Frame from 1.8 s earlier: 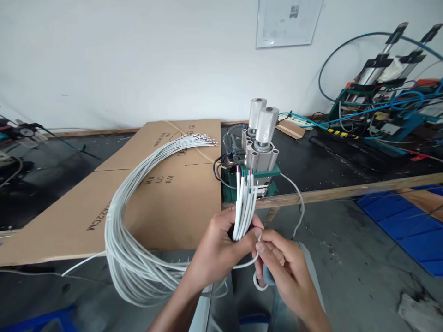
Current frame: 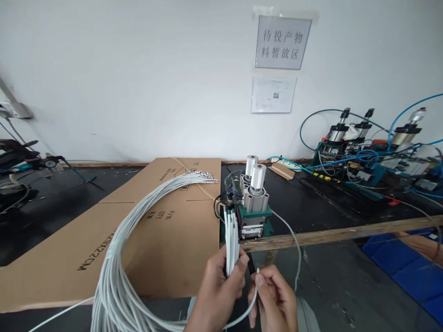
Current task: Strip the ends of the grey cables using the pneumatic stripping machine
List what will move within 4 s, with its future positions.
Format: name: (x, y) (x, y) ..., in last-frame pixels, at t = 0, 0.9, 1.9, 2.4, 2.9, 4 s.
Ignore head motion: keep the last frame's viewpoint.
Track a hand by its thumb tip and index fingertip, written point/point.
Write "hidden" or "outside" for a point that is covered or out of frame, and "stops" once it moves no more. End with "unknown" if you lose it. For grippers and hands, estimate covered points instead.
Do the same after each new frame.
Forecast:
bundle of grey cables: (112, 277) (158, 234) (175, 221) (179, 220) (168, 227) (120, 328)
single grey cable: (252, 304) (254, 266) (251, 253) (252, 252) (252, 254) hidden
left hand: (249, 252)/(246, 266) (239, 220)/(239, 242) (245, 218)/(244, 242) (244, 217)/(245, 240) (244, 220)/(243, 240) (264, 286)/(243, 313)
right hand: (259, 270)/(253, 288) (261, 252)/(253, 234) (256, 244)/(248, 230) stops

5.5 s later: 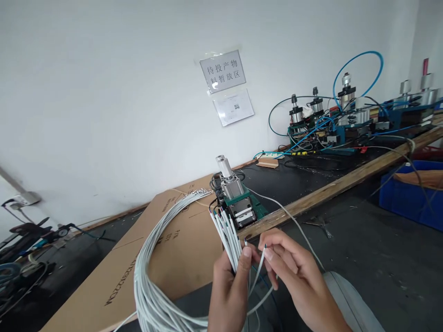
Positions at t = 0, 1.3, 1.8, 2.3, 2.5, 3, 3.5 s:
bundle of grey cables: (143, 286) (154, 285) (153, 286) (153, 279) (150, 282) (142, 286) (127, 291)
single grey cable: (259, 270) (271, 306) (277, 309) (270, 309) (269, 309) (267, 309) (263, 299)
left hand: (252, 245)/(260, 263) (263, 266)/(264, 281) (268, 276)/(264, 288) (266, 262)/(259, 279) (264, 262)/(258, 276) (259, 268)/(256, 274) (251, 261)/(253, 270)
right hand: (266, 245)/(261, 255) (266, 272)/(271, 298) (273, 280)/(274, 303) (262, 273)/(263, 298) (262, 271)/(263, 297) (260, 271)/(260, 297) (258, 260)/(258, 284)

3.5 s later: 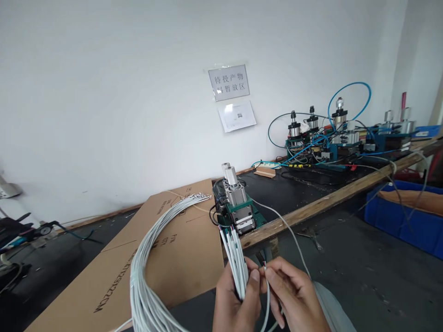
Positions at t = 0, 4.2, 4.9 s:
bundle of grey cables: (141, 290) (163, 277) (159, 303)
single grey cable: (268, 302) (258, 251) (261, 268)
left hand: (260, 265)/(257, 275) (243, 237)/(244, 251) (242, 247)/(242, 266)
right hand: (263, 264)/(261, 288) (285, 288)/(274, 287) (275, 331)/(267, 313)

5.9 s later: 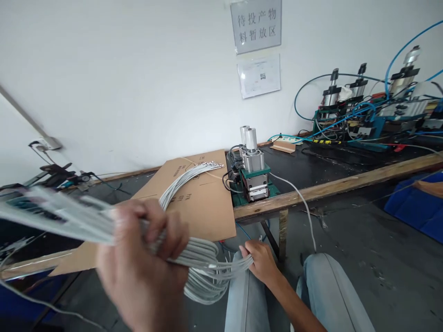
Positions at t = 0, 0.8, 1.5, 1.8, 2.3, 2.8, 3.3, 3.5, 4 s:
bundle of grey cables: (190, 254) (182, 236) (171, 247) (166, 241) (167, 254) (166, 252) (175, 245) stops
single grey cable: hidden hidden hidden hidden (259, 266) (267, 288) (268, 300) (268, 302) (273, 303)
left hand: (146, 199)/(163, 221) (241, 202)/(245, 225) (269, 227)/(267, 226) (267, 229)/(265, 233) (259, 227)/(260, 235) (272, 241)/(269, 249) (271, 257)/(268, 261) (271, 261)/(270, 268) (269, 272)/(268, 276)
right hand: (237, 250)/(237, 239) (245, 285)/(247, 252) (277, 231)/(267, 227) (262, 224)/(261, 231) (265, 231)/(265, 240) (264, 250)/(274, 275) (263, 262)/(276, 290) (268, 266)/(277, 296) (271, 268)/(278, 298)

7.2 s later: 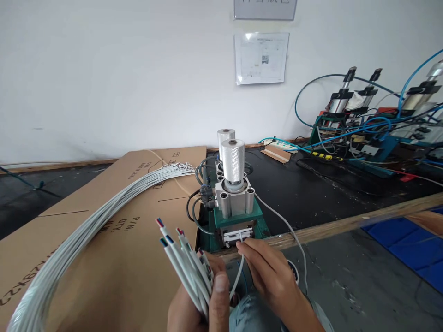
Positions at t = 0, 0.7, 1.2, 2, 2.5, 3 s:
bundle of grey cables: (52, 272) outside outside hidden hidden hidden
single grey cable: (239, 272) (242, 290) outside outside hidden hidden
right hand: (252, 257)/(238, 246) (256, 274)/(239, 263) outside outside unknown

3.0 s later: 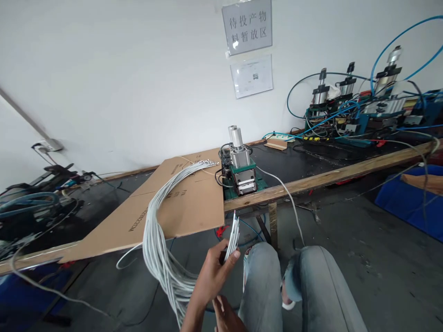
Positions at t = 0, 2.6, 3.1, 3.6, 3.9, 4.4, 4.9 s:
bundle of grey cables: (156, 249) hidden (168, 228) (163, 224) (163, 212) (163, 212) (162, 220)
single grey cable: hidden hidden (244, 207) (247, 203) (246, 198) (242, 212) (245, 222)

